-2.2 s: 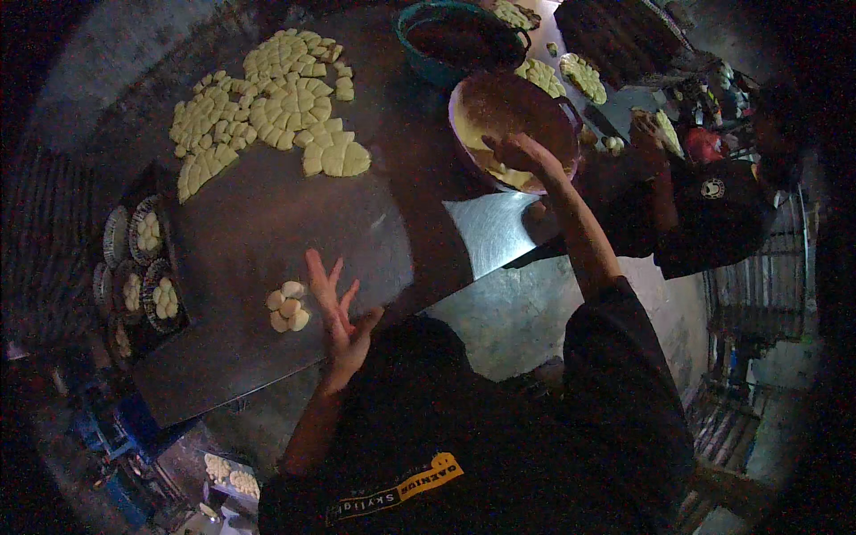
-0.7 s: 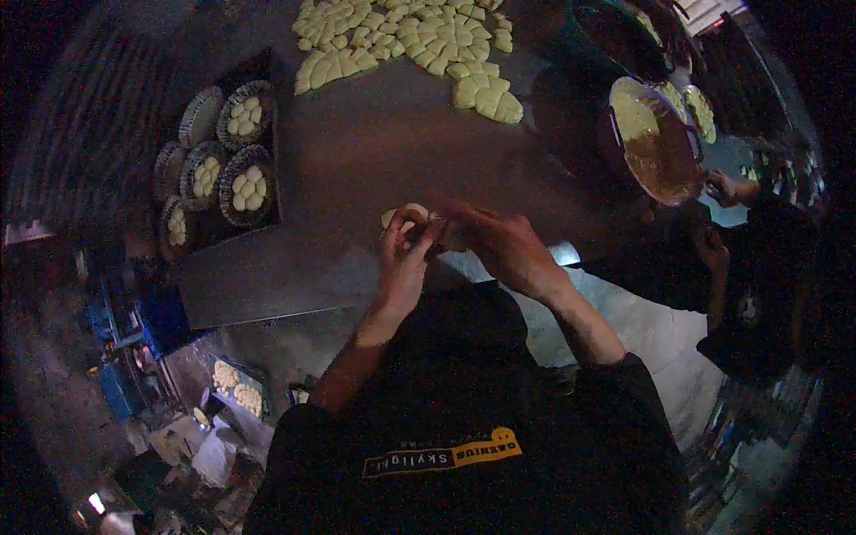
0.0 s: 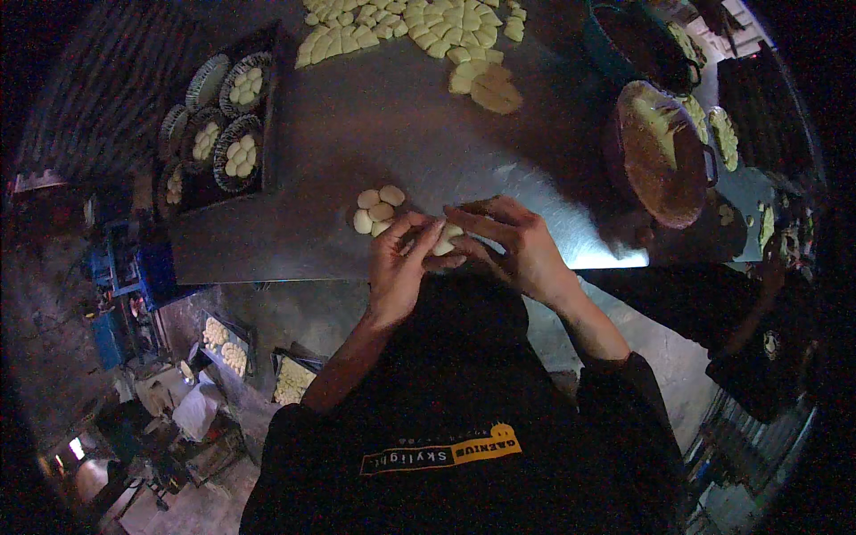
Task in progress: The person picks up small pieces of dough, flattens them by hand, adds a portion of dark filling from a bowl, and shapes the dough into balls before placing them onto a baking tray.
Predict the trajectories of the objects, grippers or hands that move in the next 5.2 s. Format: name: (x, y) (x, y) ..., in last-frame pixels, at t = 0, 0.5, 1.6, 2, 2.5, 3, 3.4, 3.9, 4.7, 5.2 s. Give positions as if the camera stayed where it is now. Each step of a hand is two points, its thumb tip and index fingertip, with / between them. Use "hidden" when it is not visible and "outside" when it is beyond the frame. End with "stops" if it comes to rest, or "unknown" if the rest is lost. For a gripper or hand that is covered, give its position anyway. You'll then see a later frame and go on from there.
cluster of dough balls: (379, 210) (379, 210) (384, 207) (385, 186) (199, 80) (208, 84) stops
small dough piece: hidden hidden hidden hidden hidden hidden (323, 15) (386, 167) (562, 237) (627, 156)
left hand: (433, 225)/(439, 223) (452, 280)/(451, 245) (374, 163)/(384, 149) (265, 216)/(286, 201) (206, 283)/(221, 261) (208, 306)/(222, 290) (210, 254)/(222, 240) (371, 181)/(374, 160) (577, 295)/(550, 187) (534, 264)/(489, 183)
right hand: (466, 243)/(455, 215) (449, 272)/(441, 256) (385, 221)/(404, 184) (378, 190)/(377, 169) (180, 63)/(197, 65) (281, 4)/outside (316, 23)/(314, 9) (386, 178)/(385, 154) (597, 247)/(576, 235) (627, 145)/(624, 146)

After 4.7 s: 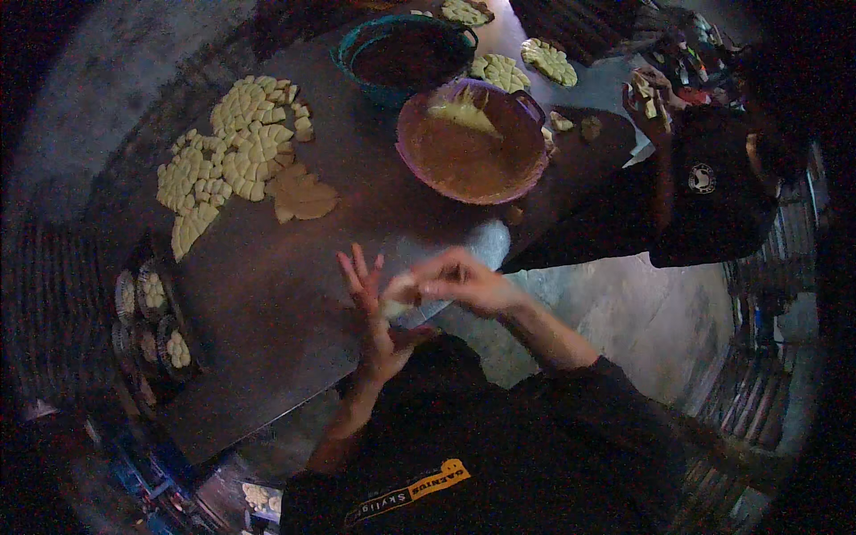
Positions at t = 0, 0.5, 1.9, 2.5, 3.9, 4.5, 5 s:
small dough piece: (399, 296) (459, 163) (272, 405) (287, 391) (286, 344) stops
small dough piece: hidden hidden hidden hidden hidden (327, 126) (248, 344)
left hand: (431, 336)/(356, 268) (384, 333)/(321, 291) (260, 404)/(263, 393) (262, 394)/(274, 382) (235, 417)/(233, 401) (231, 413)/(234, 391) (259, 355)/(253, 337)
right hand: (422, 288)/(405, 288) (444, 158)/(447, 158) (282, 429)/(262, 425) (291, 395)/(269, 385) (307, 218)/(304, 206) (327, 114)/(329, 104) (264, 350)/(245, 336)

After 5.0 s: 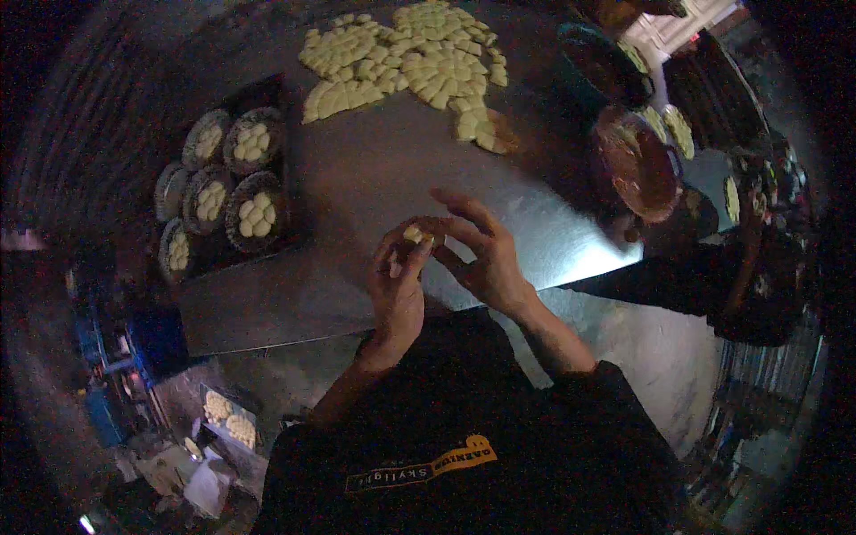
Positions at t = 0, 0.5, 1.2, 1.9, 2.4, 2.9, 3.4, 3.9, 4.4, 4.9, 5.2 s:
small dough piece: (417, 234) (527, 295) (607, 183) (512, 273) (409, 270) (433, 307) (467, 285) (459, 305) (401, 237) (410, 241) (410, 241)
left hand: (422, 251)/(415, 231) (556, 325)/(559, 278) (529, 286)/(461, 219) (486, 268)/(493, 256) (412, 284)/(413, 269) (436, 310)/(435, 295) (450, 277)/(459, 274) (453, 304)/(443, 285) (392, 256)/(371, 233) (420, 270)/(395, 224) (414, 281)/(379, 235)
right hand: (438, 247)/(433, 222) (530, 301)/(517, 296) (609, 175)/(603, 172) (537, 235)/(517, 248) (442, 295)/(419, 263) (452, 314)/(452, 304) (483, 291)/(469, 271) (474, 306)/(459, 294) (408, 244)/(395, 230) (489, 144)/(493, 132) (494, 134)/(503, 121)

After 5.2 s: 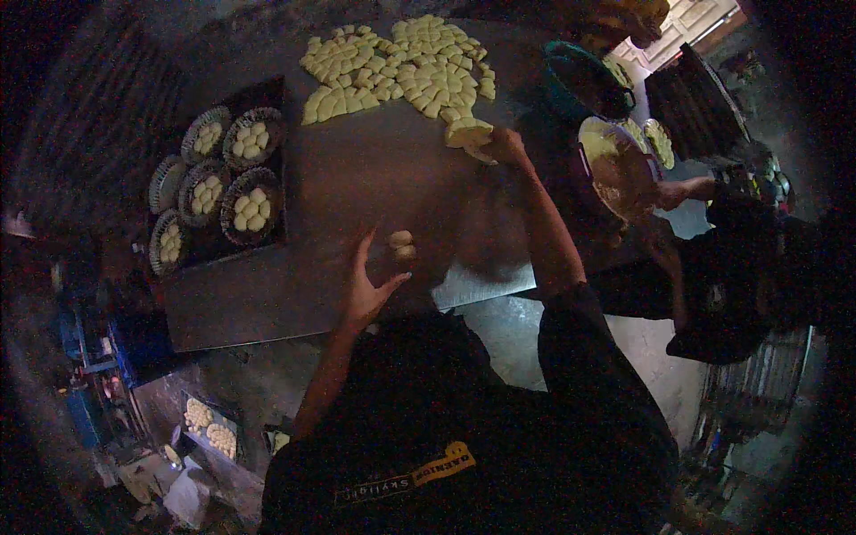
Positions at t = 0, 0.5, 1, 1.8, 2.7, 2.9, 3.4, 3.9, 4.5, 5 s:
small dough piece: (484, 151) (559, 206) (528, 234) (564, 128) (595, 188) (599, 183) (592, 192) (437, 274) (458, 265) (468, 269)
left hand: (407, 276)/(374, 231) (441, 275)/(423, 240) (522, 240)/(520, 227) (557, 245)/(481, 176) (383, 258)/(336, 245) (389, 245)/(349, 216) (432, 271)/(423, 235) (416, 272)/(416, 258) (444, 261)/(442, 252) (461, 274)/(458, 267)
right hand: (486, 144)/(494, 133) (542, 198)/(547, 190) (535, 255)/(548, 228) (577, 121)/(564, 125) (609, 180)/(592, 171) (604, 179)/(598, 159) (596, 184)/(598, 195) (460, 240)/(441, 258) (486, 275)/(469, 257) (488, 260)/(481, 244)

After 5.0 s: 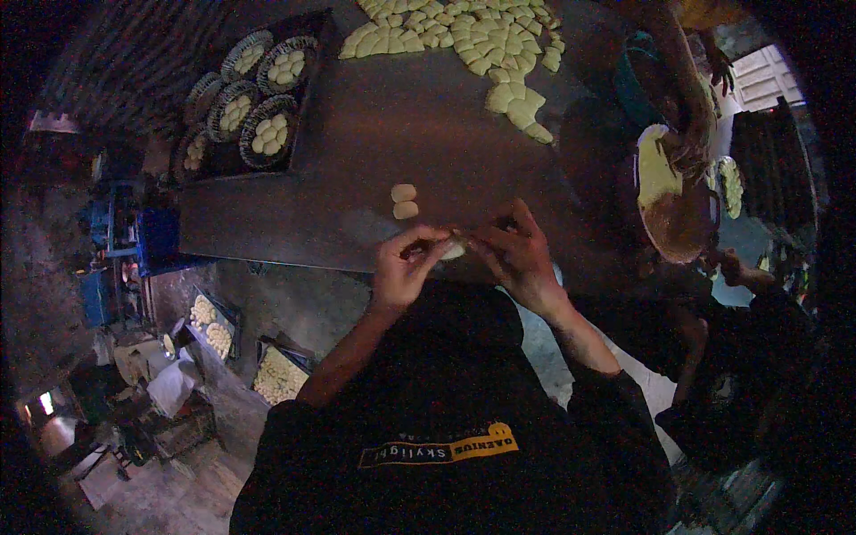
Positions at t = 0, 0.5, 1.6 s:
small dough piece: (452, 246) (416, 258) (402, 196)
left hand: (445, 248)/(445, 240) (418, 256)/(427, 239) (384, 209)/(367, 192)
right hand: (474, 243)/(472, 224) (425, 270)/(421, 253) (413, 207)/(385, 192)

